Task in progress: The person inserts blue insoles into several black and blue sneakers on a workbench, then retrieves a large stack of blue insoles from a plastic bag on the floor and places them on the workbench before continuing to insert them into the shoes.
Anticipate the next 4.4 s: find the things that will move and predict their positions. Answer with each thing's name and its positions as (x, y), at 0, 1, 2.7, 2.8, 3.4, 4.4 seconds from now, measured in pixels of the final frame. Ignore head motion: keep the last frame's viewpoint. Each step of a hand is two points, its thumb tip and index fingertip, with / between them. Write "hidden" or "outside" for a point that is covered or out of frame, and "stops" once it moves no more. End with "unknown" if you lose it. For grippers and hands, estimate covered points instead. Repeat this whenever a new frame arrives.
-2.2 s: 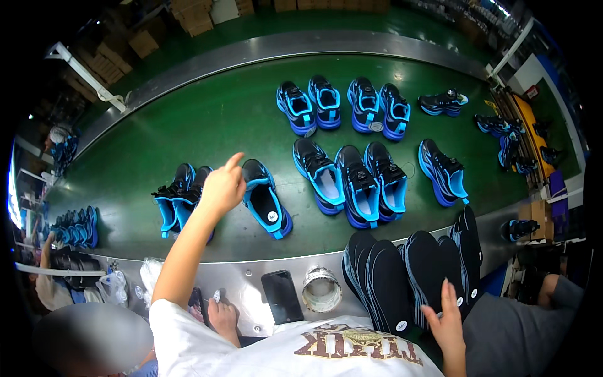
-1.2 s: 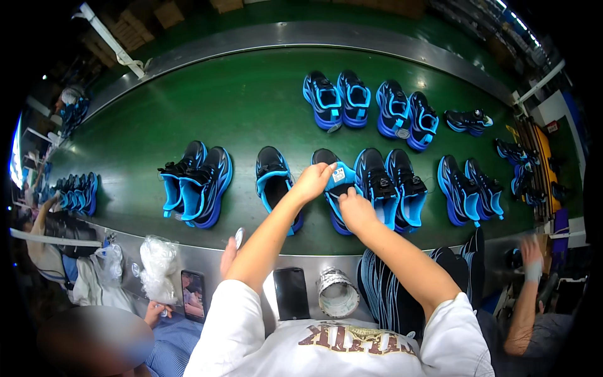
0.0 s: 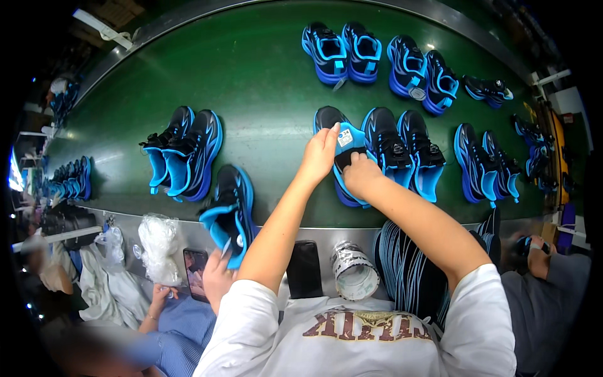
blue insole with black top: (348, 162) (347, 178) (345, 171) stops
blue insole with black top: hidden hidden (455, 279) (454, 278) (443, 178) (403, 162)
left hand: (335, 127)/(334, 141) (341, 164)/(339, 148) (405, 154)/(386, 167) (409, 160)/(391, 163) (409, 132)/(388, 143) (407, 136)/(397, 148)
right hand: (348, 177)/(351, 173) (363, 218)/(364, 207) (430, 310)/(452, 293) (430, 311)/(452, 294) (452, 202)/(454, 200) (403, 174)/(401, 173)

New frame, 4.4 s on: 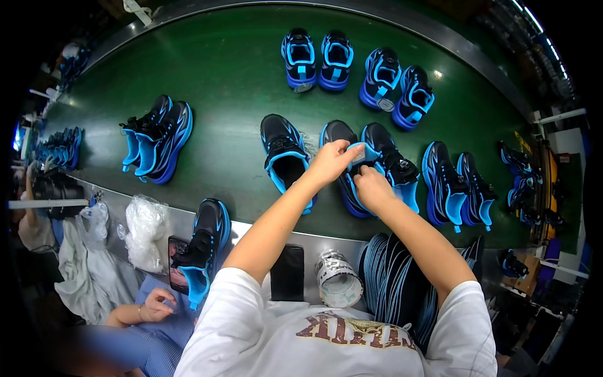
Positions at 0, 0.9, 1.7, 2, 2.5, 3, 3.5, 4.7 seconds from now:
blue insole with black top: (359, 172) (360, 184) (341, 188) stops
blue insole with black top: hidden hidden (473, 286) (463, 291) (483, 242) (400, 178) (399, 179) (392, 179)
left hand: (362, 145)/(353, 157) (360, 159)/(359, 146) (328, 133)/(325, 130) (321, 132)/(315, 144) (398, 171)/(389, 151) (402, 158)/(384, 165) (398, 153)/(388, 160) (392, 156)/(388, 159)
right hand: (358, 184)/(358, 183) (359, 209)/(371, 205) (402, 259)/(408, 245) (445, 313)/(471, 291) (488, 267)/(486, 261) (399, 196)/(400, 192) (405, 200)/(404, 196) (392, 192)/(393, 190)

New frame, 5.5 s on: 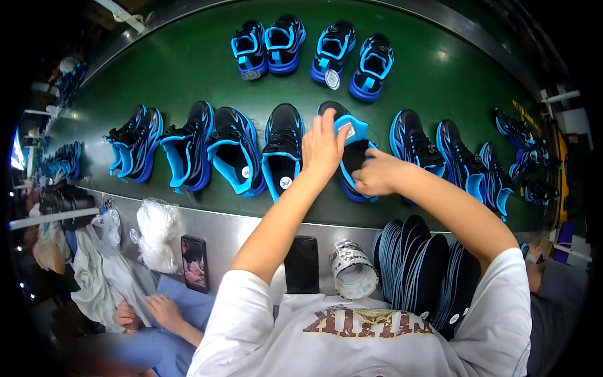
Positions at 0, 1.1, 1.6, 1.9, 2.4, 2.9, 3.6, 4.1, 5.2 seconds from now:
black and blue sneaker: (416, 151) (416, 151) (416, 151) (412, 160) (412, 159) (412, 160) (413, 160) stops
blue insole with black top: hidden (449, 270) (437, 283) (470, 248) (428, 167) (424, 168) (417, 164) (421, 166) (425, 180)
left hand: (349, 127)/(336, 114) (337, 130)/(331, 127) (366, 141)/(352, 149) (429, 166)/(422, 149) (429, 129)/(411, 138) (428, 146)/(413, 137) (427, 146)/(414, 133) (424, 146)/(427, 133) (428, 167)/(423, 163)
right hand: (359, 187)/(365, 183) (391, 244)/(399, 218) (424, 315)/(447, 296) (467, 292)/(477, 274) (433, 185)/(433, 185) (424, 191)/(427, 185) (417, 183)/(414, 179) (417, 194)/(419, 190) (498, 259)/(500, 247)

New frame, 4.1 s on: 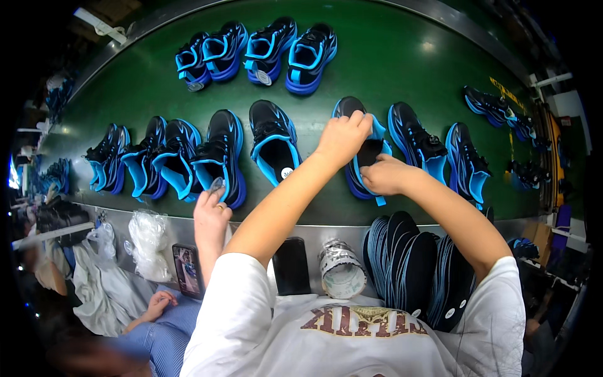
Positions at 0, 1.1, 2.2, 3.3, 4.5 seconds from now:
blue insole with black top: (369, 155) (369, 170) (369, 164) stops
blue insole with black top: (454, 278) (466, 277) (496, 228) (415, 155) (416, 156)
left hand: (368, 133)/(368, 118) (369, 154)/(364, 151) (434, 127)/(417, 131) (424, 127)/(410, 139) (424, 130)/(415, 133)
right hand: (366, 185)/(371, 181) (466, 256)/(468, 241) (506, 242)/(504, 241) (422, 170)/(422, 170) (417, 170)/(410, 161)

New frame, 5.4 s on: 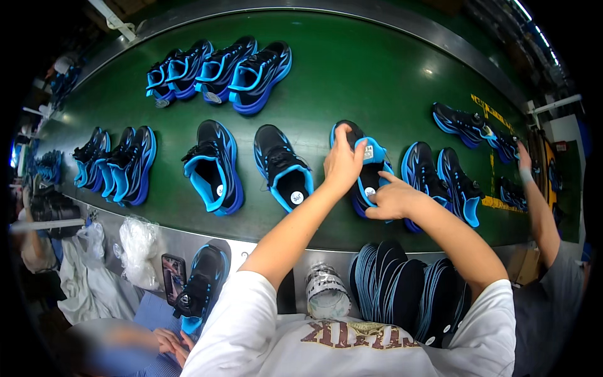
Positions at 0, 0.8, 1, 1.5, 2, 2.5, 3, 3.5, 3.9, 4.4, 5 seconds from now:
blue insole with black top: hidden hidden hidden (418, 304) (415, 300) (479, 261) (452, 216) (428, 187) (432, 191) (422, 186) (422, 186)
left hand: (364, 144)/(349, 130) (358, 160)/(355, 155) (353, 159)/(352, 154) (356, 157)/(354, 143) (364, 157)/(361, 154) (417, 175)/(407, 177) (435, 161)/(423, 164) (427, 155)/(418, 167) (435, 164)/(419, 159) (431, 161)/(415, 168) (424, 161)/(408, 169)
right hand: (369, 209)/(380, 205) (369, 213)/(366, 204) (367, 214)/(363, 204) (415, 304)/(423, 292) (400, 333)/(421, 316) (479, 302)/(487, 283) (465, 231)/(465, 231) (433, 201)/(433, 200) (434, 207)/(436, 200) (420, 193)/(418, 191) (425, 198)/(424, 198)

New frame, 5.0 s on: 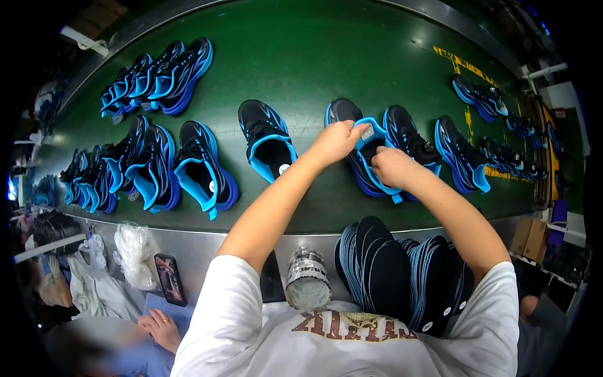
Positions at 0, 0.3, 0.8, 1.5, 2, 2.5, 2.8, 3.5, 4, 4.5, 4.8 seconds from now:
black and blue sneaker: (361, 148) (360, 148) (362, 150) (362, 147) (366, 151) (362, 157) (361, 154) (378, 156) stops
black and blue sneaker: (412, 144) (412, 144) (412, 144) (412, 144) (412, 144) (412, 144) (412, 144) (412, 144) (407, 154) stops
blue insole with black top: (372, 154) (369, 151) (372, 156) (375, 159) (377, 162) (372, 177) (366, 167) (382, 165) stops
blue insole with black top: hidden hidden hidden hidden hidden hidden hidden (451, 280) (492, 222) (410, 159) (414, 164)
left hand: (366, 125)/(352, 137) (364, 125)/(350, 137) (372, 123)/(367, 132) (390, 146)/(377, 131) (373, 123)/(363, 115) (362, 167)/(360, 159) (348, 149)/(348, 143) (349, 119)/(358, 126) (429, 164)/(416, 143) (422, 135)/(403, 138) (421, 138)/(402, 140)
right hand: (378, 168)/(378, 168) (371, 164)/(371, 163) (379, 178)/(381, 173) (358, 160)/(355, 157) (371, 194)/(388, 192) (391, 223)/(387, 215) (384, 213)/(380, 202) (439, 308)/(460, 285) (497, 233)/(493, 235) (415, 172)/(415, 170) (411, 187)/(421, 179)

